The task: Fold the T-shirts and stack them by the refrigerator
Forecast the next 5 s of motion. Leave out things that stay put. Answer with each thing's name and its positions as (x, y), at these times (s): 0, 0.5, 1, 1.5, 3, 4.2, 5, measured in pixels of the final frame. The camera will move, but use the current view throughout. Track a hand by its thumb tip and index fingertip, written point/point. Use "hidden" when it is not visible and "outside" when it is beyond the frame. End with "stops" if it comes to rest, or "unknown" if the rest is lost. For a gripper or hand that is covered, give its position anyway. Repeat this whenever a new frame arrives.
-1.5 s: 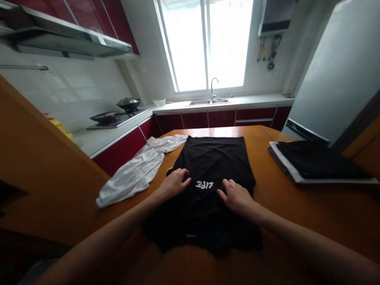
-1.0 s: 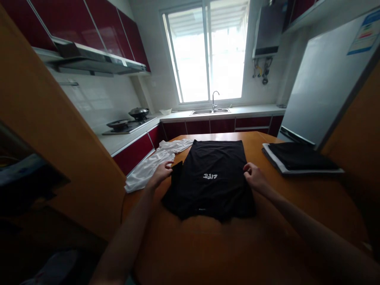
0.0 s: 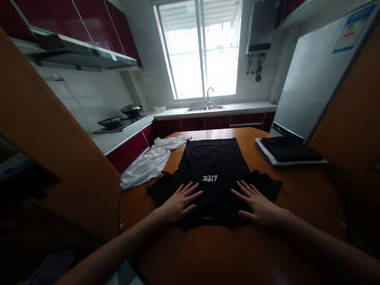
black T-shirt with white LIFE print: (211, 176) (213, 180) (213, 184) (214, 184) (215, 174) (213, 177) (213, 174)
left hand: (195, 208)/(203, 193) (195, 165)/(195, 159) (205, 155)/(203, 150) (203, 147)/(200, 144) unknown
right hand: (239, 215)/(232, 191) (234, 169)/(237, 161) (226, 154)/(228, 149) (222, 147)/(224, 144) (217, 177)/(215, 167) (216, 149)/(216, 144) (223, 167)/(223, 160)

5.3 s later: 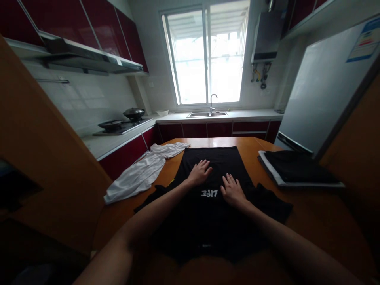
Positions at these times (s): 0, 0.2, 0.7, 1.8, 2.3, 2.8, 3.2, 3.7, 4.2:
black T-shirt with white LIFE print: (210, 190) (210, 189) (210, 189) (212, 194) (212, 196) (211, 195) (210, 189) (210, 191) (211, 203)
left hand: (211, 170)/(209, 162) (193, 166)/(189, 161) (192, 161)/(189, 155) (192, 145)/(197, 145) (186, 143)/(191, 141) (178, 144)/(182, 143) (213, 190)/(216, 179) (201, 253)/(203, 247) (196, 263)/(204, 260)

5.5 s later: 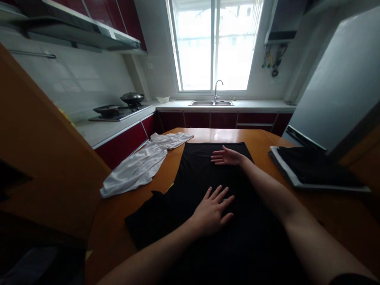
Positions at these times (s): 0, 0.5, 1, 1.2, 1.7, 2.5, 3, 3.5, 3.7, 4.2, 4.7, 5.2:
black T-shirt with white LIFE print: (217, 194) (216, 190) (215, 190) (214, 189) (214, 189) (217, 195) (215, 197) (214, 200) (215, 199) (215, 200) (218, 194) (221, 202)
left hand: (234, 216)/(236, 197) (234, 216)/(235, 196) (234, 215)/(235, 196) (234, 214)/(235, 197) (234, 214)/(235, 196) (216, 195)/(215, 180) (196, 158)/(192, 152) (198, 148)/(194, 144) (198, 145)/(194, 141) (211, 147)/(207, 142) (214, 204)/(217, 187) (217, 231)/(219, 206)
right hand: (222, 147)/(214, 154) (203, 148)/(196, 158) (197, 138)/(189, 144) (183, 156)/(180, 168) (190, 142)/(189, 142) (231, 147)/(233, 143) (233, 148)/(238, 145) (233, 146)/(238, 145) (233, 144)/(237, 141) (227, 146)/(229, 142) (231, 208)/(224, 189) (230, 237)/(223, 212)

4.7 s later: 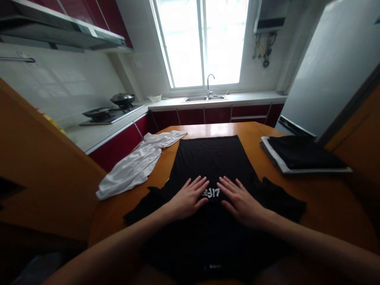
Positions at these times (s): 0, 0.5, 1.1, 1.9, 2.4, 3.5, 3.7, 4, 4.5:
black T-shirt with white LIFE print: (211, 188) (214, 195) (213, 194) (213, 189) (214, 196) (214, 197) (215, 196) stops
left hand: (207, 197)/(210, 181) (210, 222)/(212, 198) (204, 218)/(205, 197) (140, 210)/(133, 213) (142, 198)/(138, 201) (175, 187)/(176, 186) (176, 187)/(175, 186) (171, 180)/(174, 180) (170, 180)/(172, 179)
right hand: (224, 200)/(216, 183) (223, 226)/(216, 204) (222, 230)/(216, 205) (227, 219)/(220, 205) (214, 221)/(207, 215) (193, 213)/(187, 207) (196, 211)/(189, 203) (199, 214)/(192, 203) (195, 213)/(195, 202)

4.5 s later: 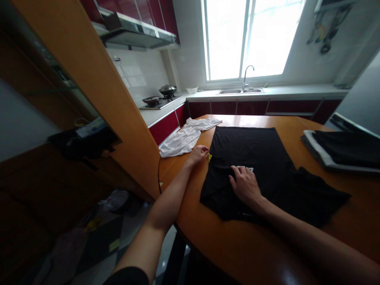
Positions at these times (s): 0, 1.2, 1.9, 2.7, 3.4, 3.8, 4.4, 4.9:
left hand: (208, 152)/(210, 152) (207, 147)/(210, 146) (218, 159)/(215, 160) (209, 193)/(212, 195) (226, 187)/(228, 190) (217, 160)/(221, 159) (213, 158)/(214, 152) (215, 162)/(218, 154)
right hand: (231, 175)/(230, 169) (231, 182)/(225, 183) (234, 178)/(230, 180) (228, 161)/(227, 158) (224, 157)/(223, 156) (225, 159)/(222, 157) (216, 183)/(217, 168) (217, 184)/(217, 170)

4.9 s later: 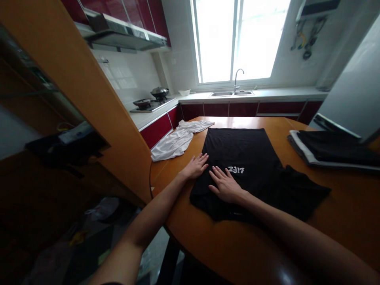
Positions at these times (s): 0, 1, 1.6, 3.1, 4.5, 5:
left hand: (208, 164)/(210, 156) (194, 210)/(201, 188) (212, 170)/(214, 161) (238, 171)/(240, 163) (256, 186)/(261, 189) (256, 177)/(260, 178)
right hand: (209, 186)/(210, 171) (209, 186)/(209, 172) (224, 176)/(220, 165) (301, 169)/(303, 169) (272, 158)/(273, 161) (288, 152)/(283, 152)

